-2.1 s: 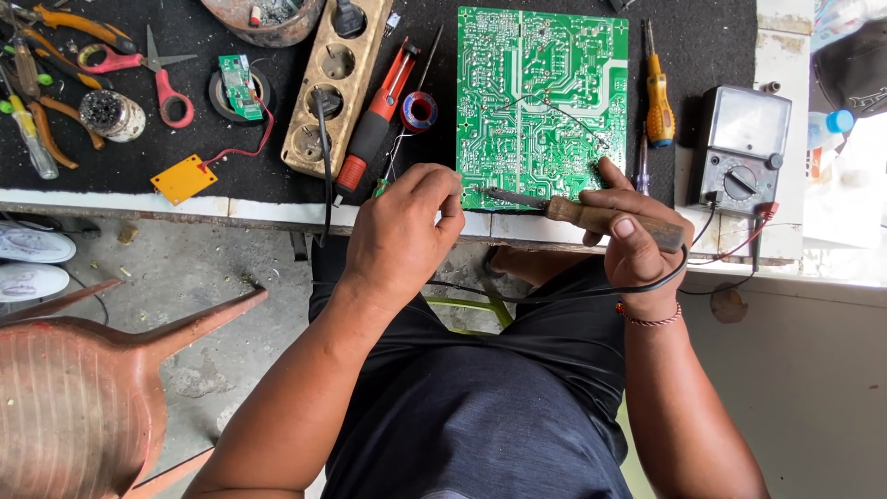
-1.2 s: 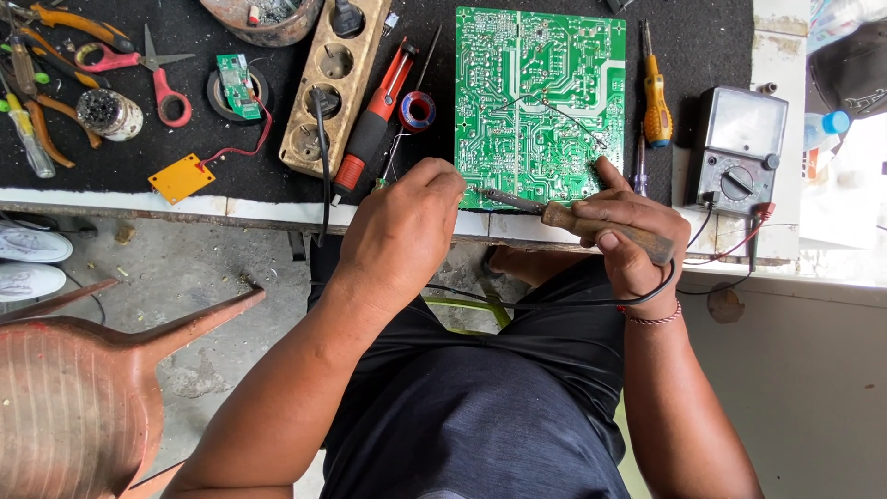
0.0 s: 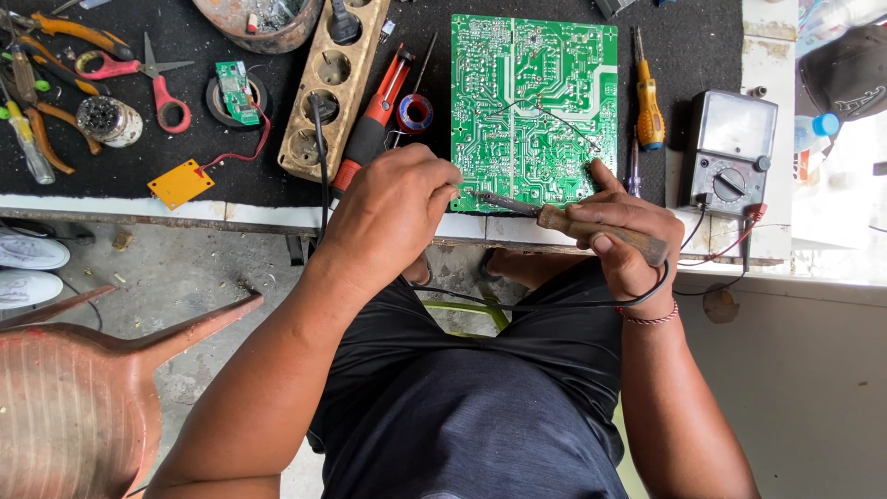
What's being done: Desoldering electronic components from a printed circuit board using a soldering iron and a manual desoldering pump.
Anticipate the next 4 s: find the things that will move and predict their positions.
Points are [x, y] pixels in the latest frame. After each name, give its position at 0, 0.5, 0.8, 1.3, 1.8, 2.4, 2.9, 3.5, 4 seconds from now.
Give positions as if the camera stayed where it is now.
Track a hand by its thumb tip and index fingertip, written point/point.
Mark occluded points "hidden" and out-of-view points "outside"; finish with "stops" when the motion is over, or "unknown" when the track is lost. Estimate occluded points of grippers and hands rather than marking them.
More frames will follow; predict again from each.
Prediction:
left hand: [452, 191]/[457, 186] [441, 186]/[439, 191] stops

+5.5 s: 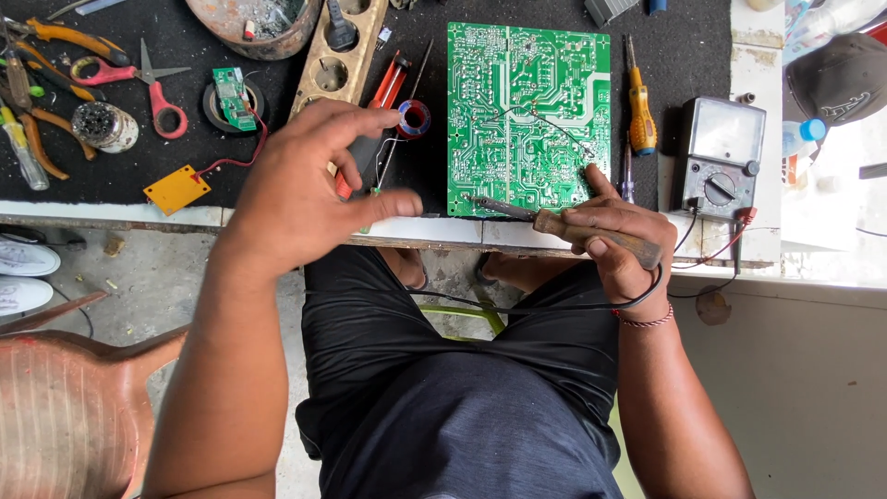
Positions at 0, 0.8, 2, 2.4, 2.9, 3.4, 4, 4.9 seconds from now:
red desoldering pump: [377, 108] [401, 76] [245, 116] [299, 98] [342, 111] [358, 117] [374, 125] [339, 142]
left hand: [415, 201]/[401, 120] [372, 121]/[380, 73] [213, 75]/[260, 70] [201, 52]/[297, 55] [366, 105]/[343, 54] [392, 114]/[389, 100] [412, 124]/[413, 116] [389, 124]/[372, 118]
right hand: [592, 240]/[572, 217] [594, 240]/[574, 218] [594, 238]/[575, 216] [594, 239]/[575, 217] [592, 239]/[574, 217] [593, 240]/[574, 218] [593, 240]/[572, 217] [609, 234]/[582, 211]

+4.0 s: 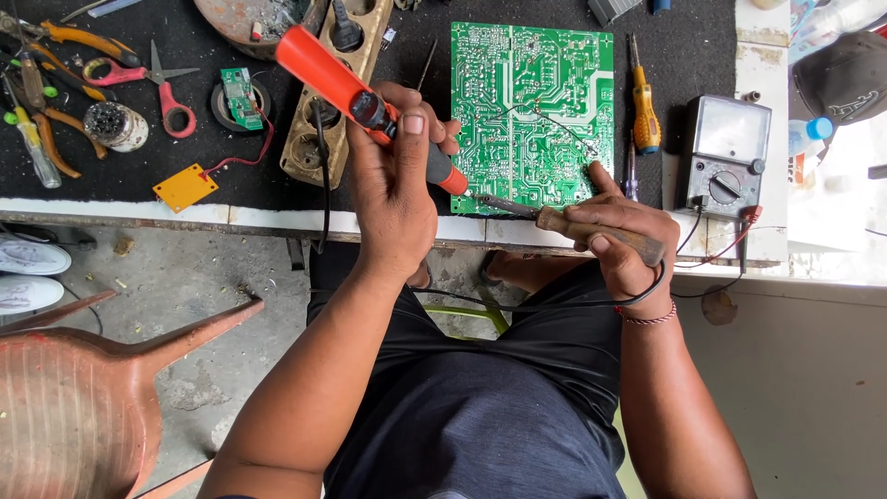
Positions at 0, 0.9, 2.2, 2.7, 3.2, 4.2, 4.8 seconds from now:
wooden-handled soldering iron: [568, 227] [575, 221] [629, 224] [620, 226] [618, 227] [596, 261] [583, 275]
red desoldering pump: [377, 118] [345, 136] [413, 200] stops
left hand: [415, 121]/[417, 113] [393, 122]/[377, 116] [455, 208]/[429, 190] stops
right hand: [596, 237]/[575, 215] [612, 232]/[585, 209] [666, 246]/[637, 210] [655, 243]/[628, 212] [651, 245]/[625, 213] [604, 284]/[597, 257] [579, 298]/[576, 268]

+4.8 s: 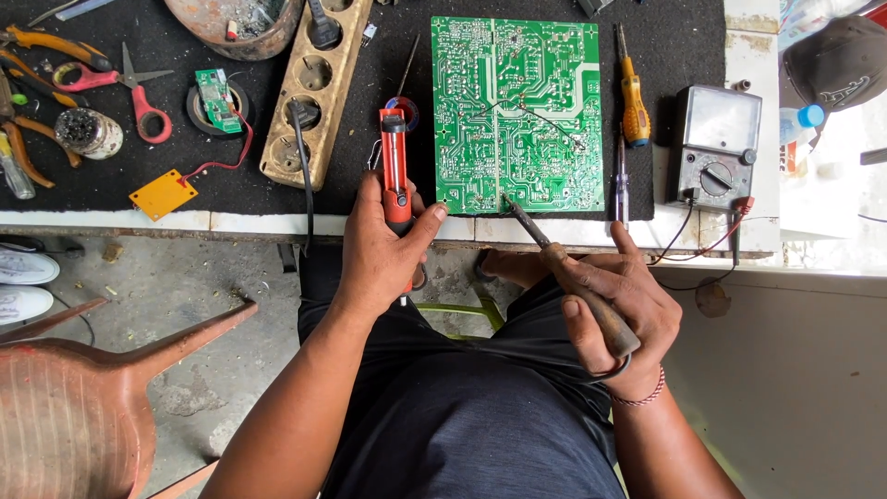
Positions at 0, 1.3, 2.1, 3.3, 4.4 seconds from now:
red desoldering pump: [396, 204] [393, 190] [356, 198] [454, 179] [452, 178]
left hand: [443, 208]/[412, 191] [416, 203]/[405, 194] [403, 196]/[397, 186] [481, 172]/[468, 171] [482, 171]/[471, 171]

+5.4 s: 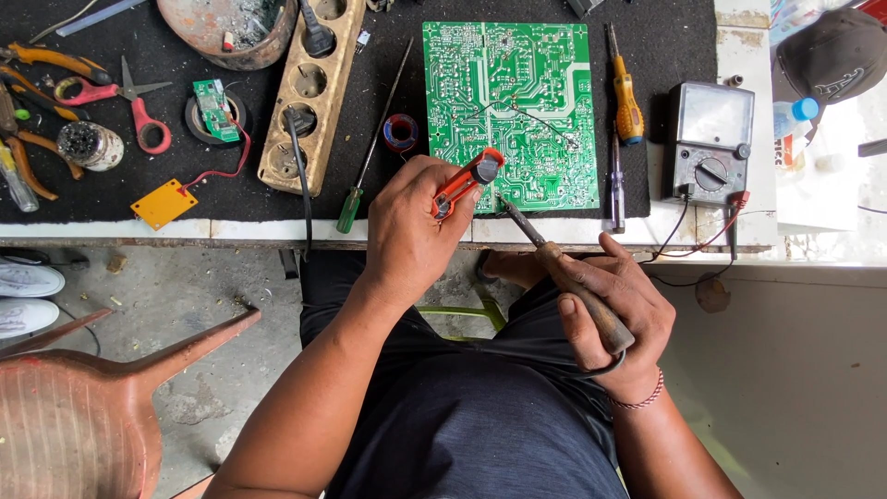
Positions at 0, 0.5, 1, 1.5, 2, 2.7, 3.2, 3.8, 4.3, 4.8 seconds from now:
red desoldering pump: [455, 194] [457, 195] [460, 196] [467, 193] [421, 182] [381, 176] [377, 185] [278, 180] [306, 159] [305, 129]
left hand: [477, 186]/[464, 184] [475, 187]/[464, 186] [476, 185]/[467, 188] [476, 184]/[468, 186] [444, 178]/[431, 178] [401, 180]/[382, 167] [411, 178]/[394, 152] [150, 156]/[316, 207] [265, 119]/[320, 160] [256, 99]/[303, 97]

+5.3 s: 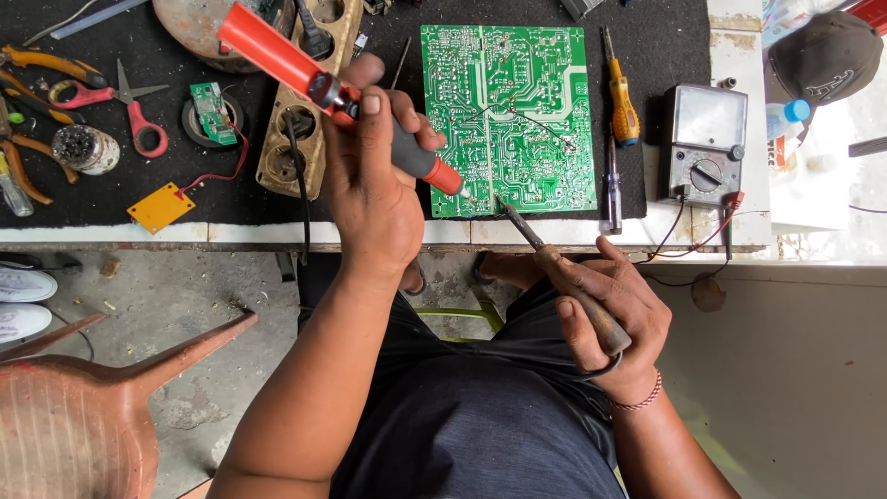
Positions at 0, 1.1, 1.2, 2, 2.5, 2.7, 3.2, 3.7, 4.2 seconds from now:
wooden-handled soldering iron: [563, 276] [563, 276] [563, 276] [563, 276] [578, 277] [616, 259] [606, 142] [601, 154] [573, 151]
red desoldering pump: [344, 103] [416, 114] [417, 114] [470, 146] [361, 89] [415, 148] [405, 198] [410, 212] [416, 210]
large green circuit board: [507, 121] [507, 121] [507, 121] [507, 121] [507, 121] [512, 103] [506, 115] stops
left hand: [372, 104]/[378, 70] [446, 116]/[457, 117] [446, 118]/[457, 118] [509, 156]/[507, 143] [442, 111]/[394, 93] [458, 179]/[414, 151] [455, 205]/[421, 167] [451, 214]/[428, 179] [451, 211]/[429, 178]
right hand: [566, 299]/[563, 271] [566, 300]/[562, 270] [566, 300]/[562, 270] [562, 302]/[556, 272] [585, 296]/[577, 266] [615, 296]/[623, 252] [545, 191]/[585, 158] [538, 196]/[577, 172] [501, 213]/[546, 174]

